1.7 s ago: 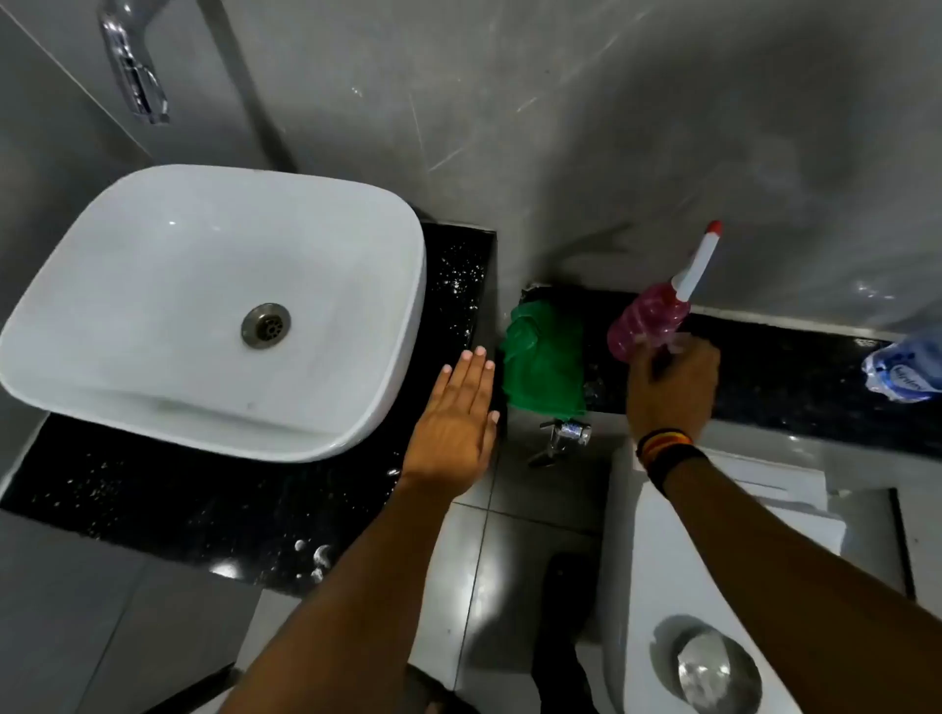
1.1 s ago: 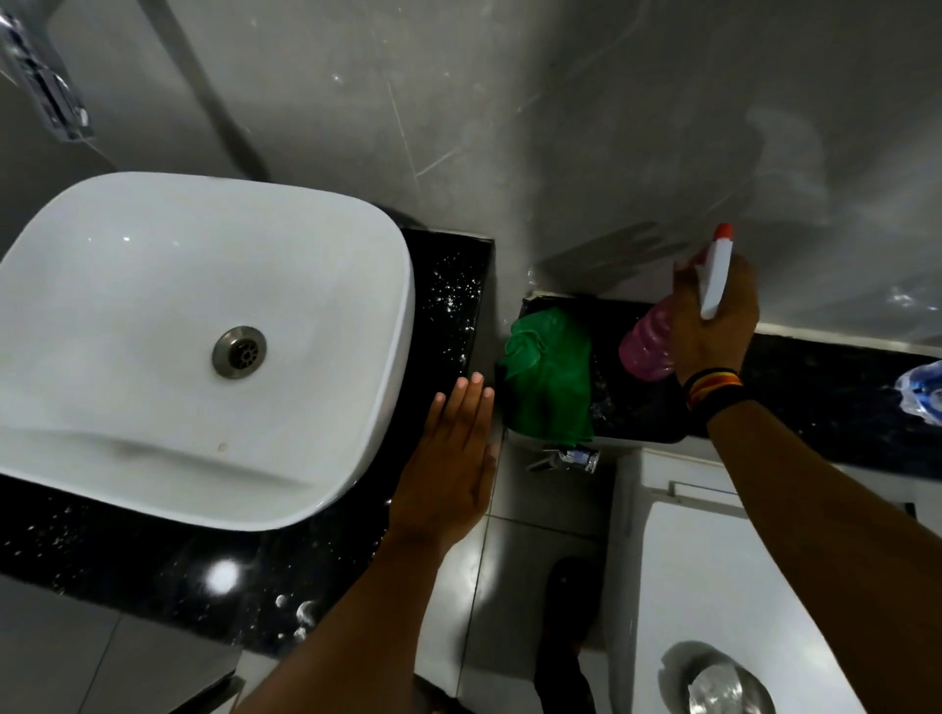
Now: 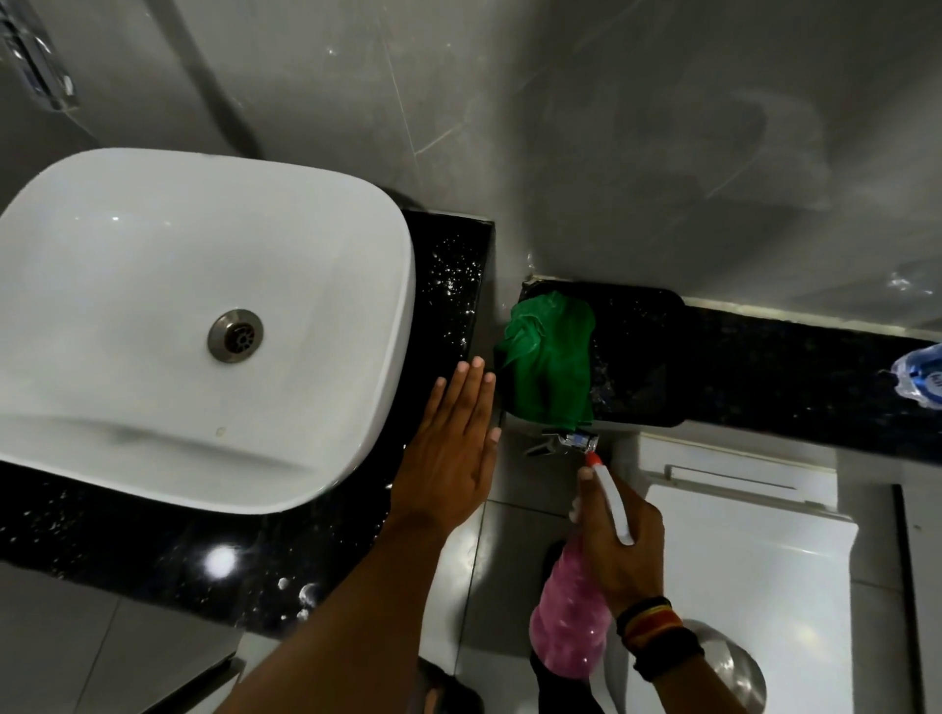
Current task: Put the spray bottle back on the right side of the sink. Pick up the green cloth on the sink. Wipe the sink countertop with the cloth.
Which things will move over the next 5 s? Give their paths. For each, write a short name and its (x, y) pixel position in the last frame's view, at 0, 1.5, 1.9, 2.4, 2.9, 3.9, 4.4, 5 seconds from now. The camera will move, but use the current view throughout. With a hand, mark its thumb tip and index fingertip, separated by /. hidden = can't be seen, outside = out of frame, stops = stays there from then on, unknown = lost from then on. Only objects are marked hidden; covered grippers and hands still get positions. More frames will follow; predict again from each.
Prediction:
pink spray bottle: (580, 583) (600, 616) (587, 579) (668, 336) (669, 303) stops
green cloth: (549, 358) (549, 358) (549, 358) (549, 358) (549, 358) (557, 304) (466, 229) (469, 238)
right hand: (597, 476)/(580, 499) (618, 504)/(602, 541) (606, 468)/(587, 498) (700, 243)/(695, 263) (661, 296)/(725, 287) (554, 283)/(562, 276) (431, 276)/(416, 232) (437, 288)/(417, 251)

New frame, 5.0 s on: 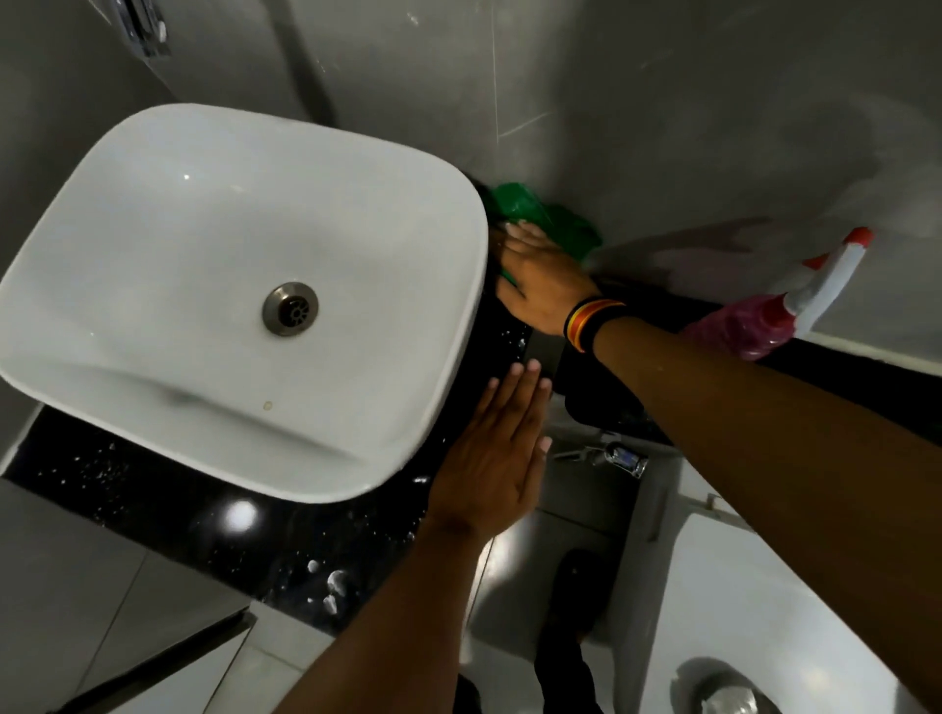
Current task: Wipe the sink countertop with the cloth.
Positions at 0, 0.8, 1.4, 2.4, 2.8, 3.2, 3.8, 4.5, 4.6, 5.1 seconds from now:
green cloth: (542, 233) (495, 391) (407, 546) (281, 550) (284, 531) (197, 497) (85, 433) (105, 461) (140, 471) (309, 547)
left hand: (541, 436)/(541, 379) (367, 563)/(372, 497) (294, 569)/(313, 503) (197, 530)/(214, 467) (322, 546)/(332, 482) (222, 508)/(235, 448) (93, 437)/(101, 375) (110, 463)/(115, 410) (147, 476)/(153, 421) (334, 574)/(352, 509)
right hand: (500, 283)/(483, 241) (455, 442)/(463, 393) (349, 604)/(386, 533) (229, 532)/(273, 478) (385, 548)/(419, 493) (384, 542)/(424, 496) (378, 536)/(419, 494) (374, 535)/(419, 495) (372, 536)/(419, 494) (382, 548)/(419, 498)

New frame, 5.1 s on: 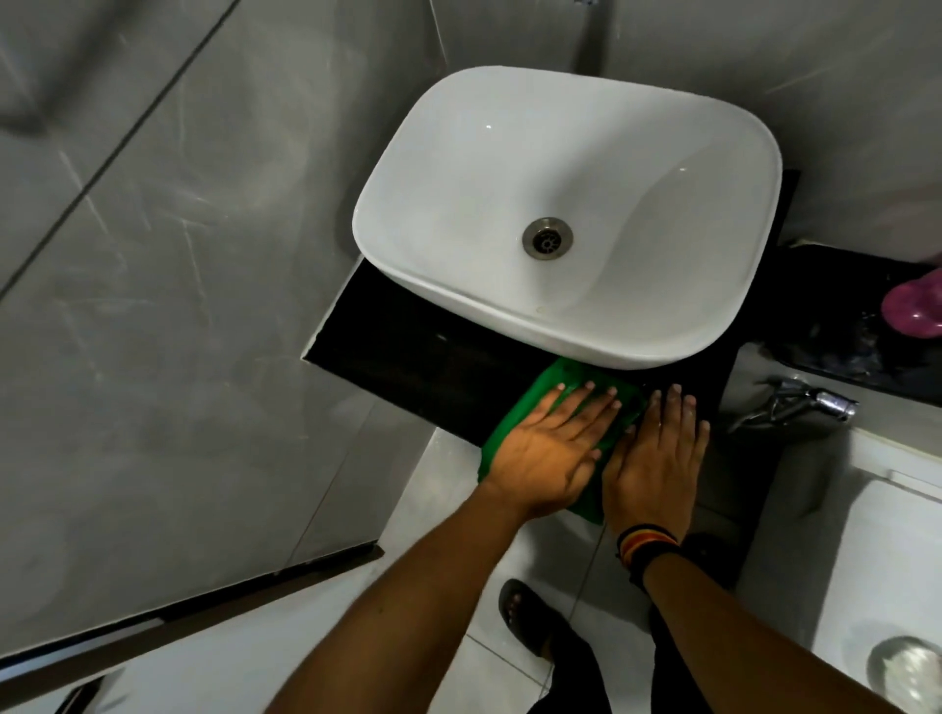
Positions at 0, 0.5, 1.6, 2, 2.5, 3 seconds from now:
green cloth: (556, 434) (548, 425) (665, 481) (661, 456) (765, 248) (770, 216)
left hand: (595, 450)/(612, 399) (479, 380)/(486, 342) (474, 376)/(487, 343) (551, 423)/(563, 384) (643, 425)/(648, 382) (648, 419)/(646, 394)
right hand: (640, 432)/(667, 398) (642, 432)/(667, 398) (624, 452)/(659, 416) (651, 432)/(684, 397) (723, 266)/(750, 223) (777, 220)/(805, 175)

